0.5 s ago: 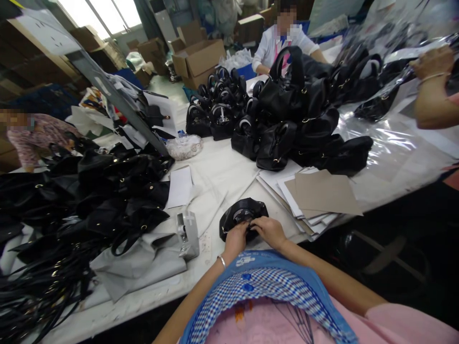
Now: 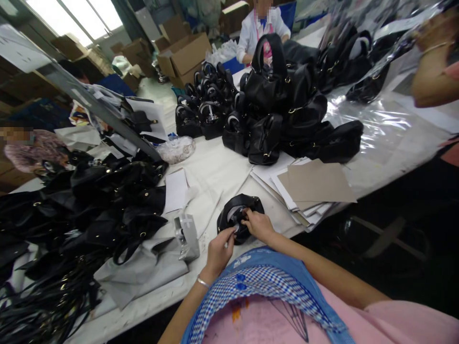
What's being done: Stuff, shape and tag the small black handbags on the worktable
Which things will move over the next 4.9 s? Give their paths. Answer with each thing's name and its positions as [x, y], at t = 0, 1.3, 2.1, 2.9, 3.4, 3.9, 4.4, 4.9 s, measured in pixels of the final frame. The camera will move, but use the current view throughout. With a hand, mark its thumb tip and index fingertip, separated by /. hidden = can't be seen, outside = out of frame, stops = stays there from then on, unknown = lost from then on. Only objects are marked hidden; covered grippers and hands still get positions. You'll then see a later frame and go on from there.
thin white strip: [212, 214] [212, 214] [212, 214] [212, 214] [212, 214] [212, 214] [216, 206] [210, 203]
left hand: [232, 235]/[236, 227] [239, 218]/[240, 211] [233, 218]/[238, 212] [232, 203]/[235, 197] [232, 201]/[232, 195] [225, 200]/[226, 194] [210, 217]/[210, 212] [202, 217]/[204, 214]
right hand: [244, 220]/[244, 212] [248, 219]/[242, 218] [243, 215]/[242, 216] [262, 214]/[264, 205] [246, 209]/[250, 199] [250, 200]/[250, 192] [256, 204]/[257, 198] [258, 212]/[253, 210]

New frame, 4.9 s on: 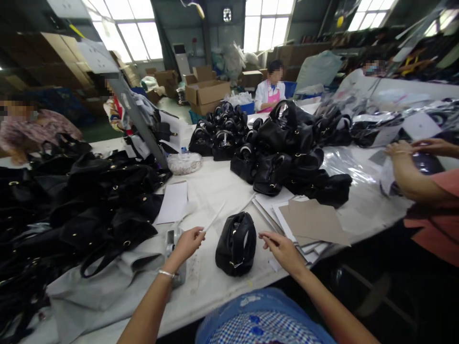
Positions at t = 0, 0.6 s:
thin white strip: [213, 221] [226, 233]
left hand: [205, 233]/[206, 231] [226, 236]/[219, 247]
right hand: [265, 237]/[259, 235] [274, 250]/[266, 246]

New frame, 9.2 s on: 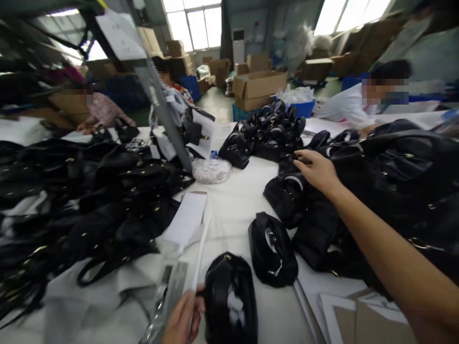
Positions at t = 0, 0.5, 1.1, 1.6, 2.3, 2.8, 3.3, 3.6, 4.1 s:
small black handbag: [230, 298] [219, 329] outside outside outside outside outside outside outside
thin white strip: [201, 250] [198, 252] [241, 214] [235, 243] stops
left hand: [194, 298]/[201, 294] [182, 305]/[191, 299] [222, 251]/[221, 228] [197, 341]/[206, 322] outside outside outside outside unknown
right hand: [294, 164]/[294, 155] [228, 328]/[226, 307] outside outside outside outside outside outside outside

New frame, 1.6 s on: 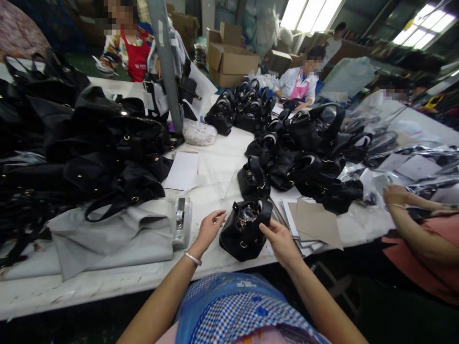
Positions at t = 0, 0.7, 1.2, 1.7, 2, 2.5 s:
small black handbag: [245, 229] [239, 228] [231, 228] [233, 227] [234, 226] [236, 231]
left hand: [225, 215]/[226, 211] [234, 241]/[230, 240] [229, 240]/[229, 251] [238, 232]/[243, 225] [237, 235]/[243, 232] unknown
right hand: [261, 224]/[256, 217] [262, 225]/[255, 219] [244, 252]/[240, 239] [240, 246]/[239, 242] [245, 242]/[243, 244] [245, 251]/[242, 246]

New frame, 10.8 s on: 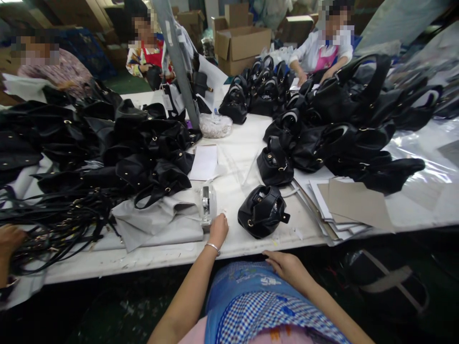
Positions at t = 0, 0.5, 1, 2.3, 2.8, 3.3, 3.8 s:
left hand: [225, 220]/[225, 219] [226, 201]/[226, 200] [232, 199]/[232, 199] [231, 198]/[231, 196] [225, 192]/[224, 194] [254, 210]/[255, 210] [247, 227]/[248, 219]
right hand: [268, 260]/[262, 253] [268, 262]/[260, 255] [274, 261]/[265, 254] [270, 254]/[261, 248] [258, 242]/[250, 237] [248, 218]/[245, 203] [270, 237]/[267, 237]

